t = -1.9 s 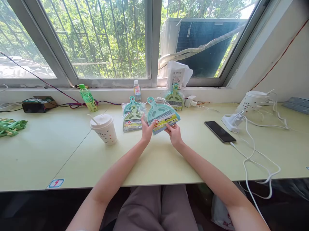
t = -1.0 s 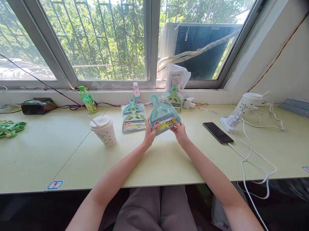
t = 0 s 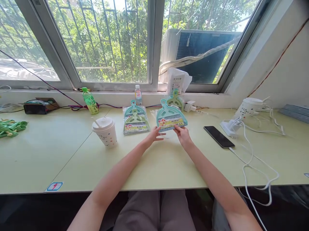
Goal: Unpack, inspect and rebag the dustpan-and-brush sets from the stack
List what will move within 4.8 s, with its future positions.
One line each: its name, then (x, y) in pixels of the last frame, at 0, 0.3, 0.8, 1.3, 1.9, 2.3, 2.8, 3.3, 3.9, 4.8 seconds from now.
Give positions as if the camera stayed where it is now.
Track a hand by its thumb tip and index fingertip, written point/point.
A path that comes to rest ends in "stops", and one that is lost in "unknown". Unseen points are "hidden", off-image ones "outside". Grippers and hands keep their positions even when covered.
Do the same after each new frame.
bagged blue dustpan-and-brush set: (170, 117) (165, 122) (159, 124) (162, 125) (165, 122) (153, 114) (158, 115) stops
green dustpan: (176, 101) (176, 101) (176, 101) (176, 101) (176, 101) (176, 101) (170, 104) (167, 109) (160, 122) (170, 126)
green hand brush with grey bristles: (176, 101) (176, 101) (176, 101) (176, 101) (176, 101) (176, 101) (170, 103) (167, 109) (159, 121) (170, 125)
yellow paper label card: (179, 107) (179, 107) (179, 107) (179, 107) (179, 107) (179, 107) (166, 106) (166, 112) (166, 126) (178, 130)
clear plastic bag: (176, 99) (176, 99) (176, 99) (176, 99) (176, 99) (176, 99) (170, 102) (166, 109) (158, 121) (157, 120)
left hand: (162, 127)/(163, 126) (160, 130)/(158, 126) (151, 129)/(152, 127) (157, 131)/(156, 129) (154, 128)/(151, 122) (156, 133)/(158, 134) (156, 133)/(158, 135) (156, 128)/(159, 131) (154, 125)/(150, 121) (147, 120)/(151, 120)
right hand: (174, 125)/(176, 123) (170, 127)/(170, 129) (172, 129)/(171, 124) (172, 129)/(172, 123) (176, 128)/(177, 124) (163, 113)/(164, 113) (180, 109)/(180, 111) unknown

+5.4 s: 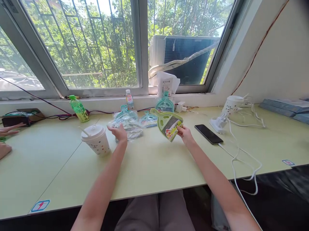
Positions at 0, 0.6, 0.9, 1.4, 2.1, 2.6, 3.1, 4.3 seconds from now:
green dustpan: (169, 124) (156, 132) (158, 134) (159, 137) (162, 145) (172, 149) stops
green hand brush with grey bristles: (168, 123) (156, 131) (158, 133) (159, 137) (185, 141) (191, 139) (178, 144) (172, 149)
yellow paper label card: (174, 129) (170, 127) (205, 124) (216, 134) stops
clear plastic bag: (139, 126) (130, 128) stops
right hand: (176, 126)/(177, 126) (174, 124)/(171, 129) (208, 120)/(195, 123) (158, 134)/(160, 133) (184, 132)/(187, 135) (187, 135)/(187, 134) (175, 138)/(175, 137) (165, 146)/(164, 142)

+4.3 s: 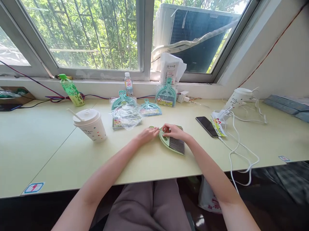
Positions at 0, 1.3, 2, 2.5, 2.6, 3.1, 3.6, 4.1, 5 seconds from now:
green dustpan: (170, 141) (158, 122) (159, 124) (158, 123) (158, 119) (157, 119) (159, 118) (161, 119) (162, 120)
green hand brush with grey bristles: (172, 139) (158, 121) (158, 122) (158, 121) (157, 118) (156, 118) (158, 117) (161, 117) (161, 119)
yellow paper label card: (218, 127) (217, 125) (164, 129) (165, 127) (162, 123) (161, 121) (163, 120) (166, 120) (167, 120)
clear plastic bag: (127, 116) (127, 116) (127, 116) (127, 116) (127, 116) (127, 116) (127, 116) (127, 111) (131, 109)
left hand: (154, 134)/(159, 134) (153, 123)/(152, 119) (158, 130)/(156, 120) (159, 131)/(155, 119) (157, 129)/(153, 119) (156, 127)/(153, 117) (152, 119)/(150, 114) (138, 121)/(143, 123) (137, 118)/(142, 113)
right hand: (163, 136)/(164, 132) (220, 125)/(221, 126) (168, 127)/(167, 122) (166, 123)/(171, 114) (168, 120)/(178, 111) (164, 123)/(163, 122) (164, 124)/(164, 122) (167, 123)/(167, 121) (167, 124)/(167, 123)

